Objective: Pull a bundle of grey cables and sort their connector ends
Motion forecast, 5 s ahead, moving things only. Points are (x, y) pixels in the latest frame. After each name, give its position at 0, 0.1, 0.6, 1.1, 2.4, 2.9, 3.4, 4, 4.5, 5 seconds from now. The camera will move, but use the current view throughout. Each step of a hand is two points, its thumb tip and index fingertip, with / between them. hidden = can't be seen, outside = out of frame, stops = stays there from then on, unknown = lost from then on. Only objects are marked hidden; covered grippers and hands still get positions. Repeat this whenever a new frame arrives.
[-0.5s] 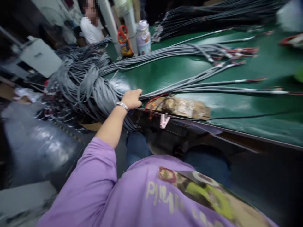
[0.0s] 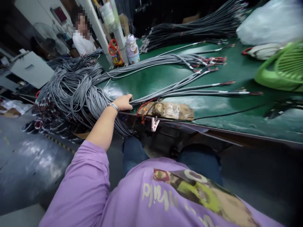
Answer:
bundle of grey cables: (160, 94) (162, 93) (140, 67) (149, 111) (149, 150) (143, 141) (147, 143) (115, 142) (145, 147) (131, 142)
left hand: (129, 107)/(132, 102) (129, 107)/(132, 103) (118, 94)/(117, 93) (119, 117)/(121, 113) (159, 168)/(164, 155) (154, 152)/(153, 148) (157, 161)/(156, 148) (119, 151)/(123, 149) (152, 159)/(152, 147) (133, 148)/(137, 145)

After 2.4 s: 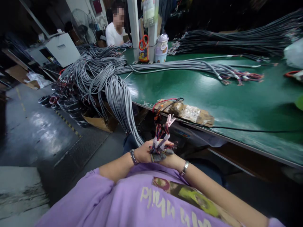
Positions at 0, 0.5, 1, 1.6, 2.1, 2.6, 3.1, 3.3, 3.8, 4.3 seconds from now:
bundle of grey cables: (158, 145) (153, 135) (157, 138) (125, 129) (153, 142) (141, 133) (118, 140) (135, 140) (152, 137) (147, 136)
left hand: (168, 161)/(174, 152) (163, 147)/(161, 145) (165, 155)/(165, 145) (132, 134)/(134, 135) (161, 152)/(162, 143) (147, 135)/(149, 135) (125, 150)/(124, 148) (147, 146)/(144, 149) (165, 141)/(165, 143) (159, 139)/(157, 145)
right hand: (151, 158)/(148, 152) (166, 146)/(164, 144) (160, 146)/(161, 149) (172, 145)/(172, 145) (159, 149)/(158, 152) (160, 153)/(157, 151) (178, 141)/(177, 139) (173, 142)/(172, 141) (162, 142)/(164, 145) (157, 136)/(161, 140)

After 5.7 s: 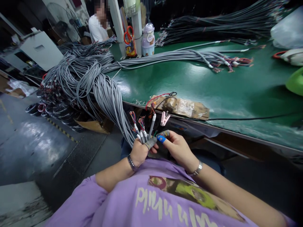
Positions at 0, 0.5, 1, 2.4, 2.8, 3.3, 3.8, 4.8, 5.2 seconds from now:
bundle of grey cables: (145, 138) (142, 138) (146, 140) (141, 137) (143, 134) (151, 128) (152, 129) (150, 131) (151, 131)
left hand: (157, 138)/(156, 146) (155, 137)/(154, 146) (159, 141)/(157, 149) (154, 136)/(153, 143) (156, 136)/(153, 142) (163, 132)/(161, 135) stops
right hand: (158, 137)/(160, 140) (159, 138)/(160, 140) (156, 137)/(159, 141) (157, 140)/(161, 143) (173, 126)/(168, 133) (171, 114)/(164, 123) (169, 111)/(161, 118) stops

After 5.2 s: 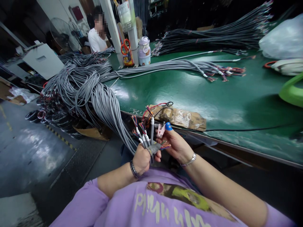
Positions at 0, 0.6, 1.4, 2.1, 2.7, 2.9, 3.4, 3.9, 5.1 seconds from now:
bundle of grey cables: (148, 143) (148, 140) (146, 141) (143, 145) (146, 140) (147, 140) (146, 143) (153, 150) (150, 148)
left hand: (161, 143)/(158, 149) (159, 140)/(158, 145) (158, 142)/(157, 148) (156, 147)/(153, 151) (158, 139)/(156, 144) (159, 140)/(157, 144) (158, 143)/(156, 149) (168, 157)/(163, 164) (163, 152)/(161, 158)
right hand: (165, 123)/(157, 130) (166, 123)/(159, 132) (168, 123)/(159, 129) (162, 134)/(159, 137) (168, 124)/(163, 132) (167, 122)/(159, 130) (170, 124)/(159, 134) (158, 151)/(160, 152) (161, 150)/(160, 145)

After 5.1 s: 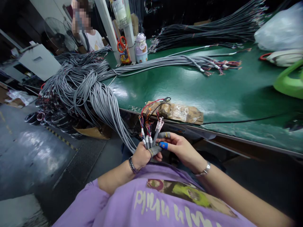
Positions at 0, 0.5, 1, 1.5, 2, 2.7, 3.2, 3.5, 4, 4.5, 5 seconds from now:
bundle of grey cables: (149, 143) (148, 143) (146, 142) (145, 138) (148, 136) (144, 139) (145, 137) (146, 137) (151, 145) (149, 145) (146, 143)
left hand: (162, 146)/(160, 153) (161, 145)/(160, 152) (159, 143)/(158, 150) (159, 138)/(158, 144) (160, 135)/(160, 139) (157, 138)/(157, 144) (158, 134)/(158, 140) (158, 136)/(158, 141) (164, 148)/(161, 155) (163, 147)/(160, 153) (158, 143)/(157, 150)
right hand: (160, 144)/(159, 140) (160, 143)/(162, 138) (160, 143)/(162, 137) (165, 124)/(162, 131) (164, 118)/(154, 130) (162, 119)/(158, 125) unknown

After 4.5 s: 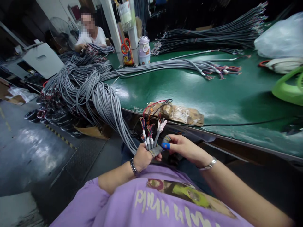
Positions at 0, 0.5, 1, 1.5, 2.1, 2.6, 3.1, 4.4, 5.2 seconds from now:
bundle of grey cables: (151, 145) (147, 143) (147, 143) (145, 141) (150, 145) (147, 142) (150, 135) stops
left hand: (164, 147)/(160, 153) (159, 143)/(158, 150) (159, 143)/(157, 151) (156, 140)/(156, 148) (162, 147)/(160, 153) (158, 143)/(156, 150) (163, 137)/(163, 137) (161, 135)/(160, 141) (162, 136)/(161, 141)
right hand: (161, 146)/(166, 147) (160, 141)/(162, 145) (155, 142)/(160, 145) (156, 139)/(159, 141) (156, 143)/(160, 138) (165, 130)/(164, 133) (165, 118)/(156, 128) (166, 120)/(164, 128) (168, 118)/(159, 126)

